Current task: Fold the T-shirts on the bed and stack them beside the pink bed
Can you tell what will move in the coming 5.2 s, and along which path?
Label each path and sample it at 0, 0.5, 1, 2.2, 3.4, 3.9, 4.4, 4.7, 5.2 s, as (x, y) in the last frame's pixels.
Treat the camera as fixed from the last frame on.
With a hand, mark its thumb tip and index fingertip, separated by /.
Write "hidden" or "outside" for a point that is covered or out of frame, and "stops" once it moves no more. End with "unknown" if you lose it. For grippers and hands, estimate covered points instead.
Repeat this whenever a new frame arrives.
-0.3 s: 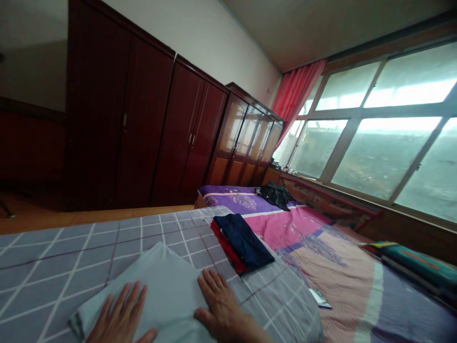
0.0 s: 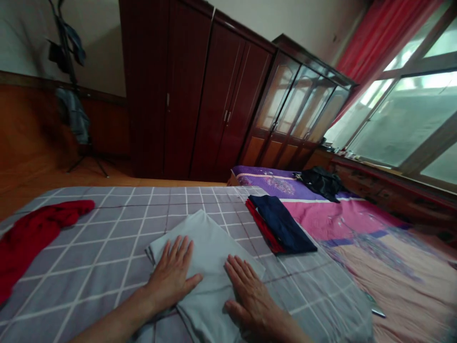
light grey T-shirt: (207, 272) (207, 272) (207, 272) (207, 272) (215, 256) (218, 257) (274, 239) (307, 221) (286, 218)
left hand: (201, 274)/(194, 243) (200, 276)/(193, 246) (198, 277)/(192, 246) (197, 279)/(194, 245) (180, 237)/(174, 240) (194, 231)/(190, 231) (233, 212)/(231, 210) (267, 192)/(268, 192) (259, 196)/(258, 198)
right hand: (229, 300)/(228, 261) (199, 266)/(202, 237) (207, 251)/(210, 228) outside/(253, 322) (256, 257)/(259, 269) (248, 266)/(245, 274) (310, 245)/(301, 237) (340, 227)/(335, 223) (304, 237)/(306, 242)

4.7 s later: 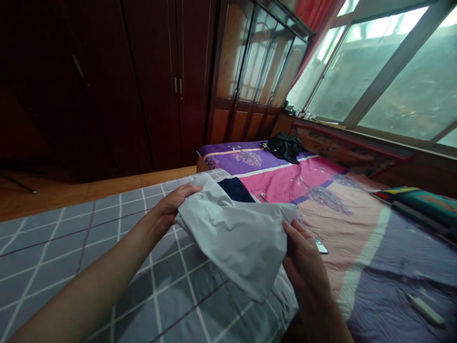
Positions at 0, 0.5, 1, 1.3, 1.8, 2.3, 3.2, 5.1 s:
light grey T-shirt: (239, 232) (239, 207) (239, 209) (236, 210) (238, 202) (233, 201) stops
left hand: (205, 190)/(208, 187) (213, 185)/(213, 186) (212, 183)/(211, 183) (212, 189)/(212, 193) (215, 186)/(214, 178) (243, 233)/(244, 226) (237, 220)/(229, 200) (186, 267)/(180, 229)
right hand: (282, 222)/(279, 213) (259, 221)/(262, 224) unknown

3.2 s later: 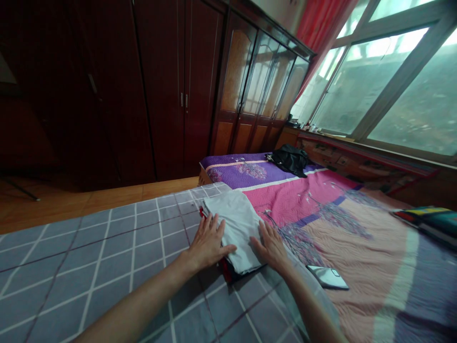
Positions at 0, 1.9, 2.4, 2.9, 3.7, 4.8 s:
red printed T-shirt: hidden hidden hidden outside outside (79, 325)
left hand: (236, 247)/(228, 221) (168, 314)/(167, 258) outside outside outside unknown
right hand: (250, 237)/(258, 222) (227, 247)/(221, 227) unknown

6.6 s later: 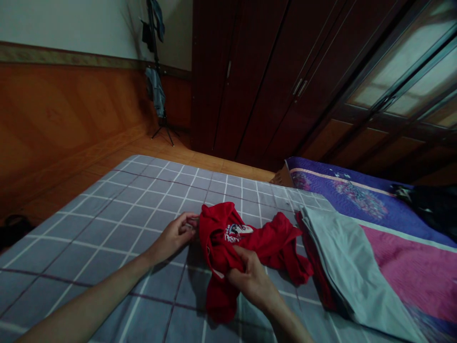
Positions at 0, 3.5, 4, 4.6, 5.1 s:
red printed T-shirt: (243, 246) (219, 248) (215, 254) (214, 238) (216, 233)
right hand: (230, 274)/(226, 267) (346, 325)/(330, 313) (275, 221)/(274, 217) (266, 197)/(269, 200) (262, 197)/(268, 201)

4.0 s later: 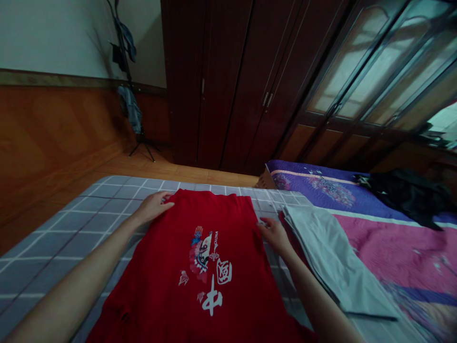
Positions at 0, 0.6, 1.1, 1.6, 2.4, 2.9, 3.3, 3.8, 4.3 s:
red printed T-shirt: (204, 272) (202, 253) (204, 248) (204, 248) (207, 245) stops
left hand: (174, 204)/(174, 197) (171, 190)/(169, 194) (172, 191)/(167, 194) (170, 189)/(168, 191) (171, 187)/(170, 187) (187, 204)/(187, 196) (189, 189)/(190, 182) (191, 195)/(194, 194) (201, 193)/(199, 195)
right hand: (259, 224)/(258, 221) (250, 201)/(253, 204) (245, 202)/(251, 205) (249, 195)/(250, 198) (254, 191)/(253, 190) (232, 203)/(231, 196) (242, 198)/(249, 191) (250, 197)/(255, 197) (250, 197)/(253, 195)

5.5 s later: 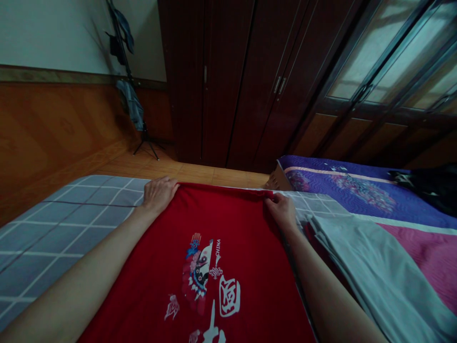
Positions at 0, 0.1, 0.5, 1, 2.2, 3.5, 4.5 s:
red printed T-shirt: (205, 272) (205, 272) (206, 269) (206, 270) (198, 292) outside (177, 338)
left hand: (177, 185)/(176, 187) (177, 184)/(175, 186) (174, 183)/(175, 181) (180, 186)/(182, 176) (133, 248)/(137, 219) outside unknown

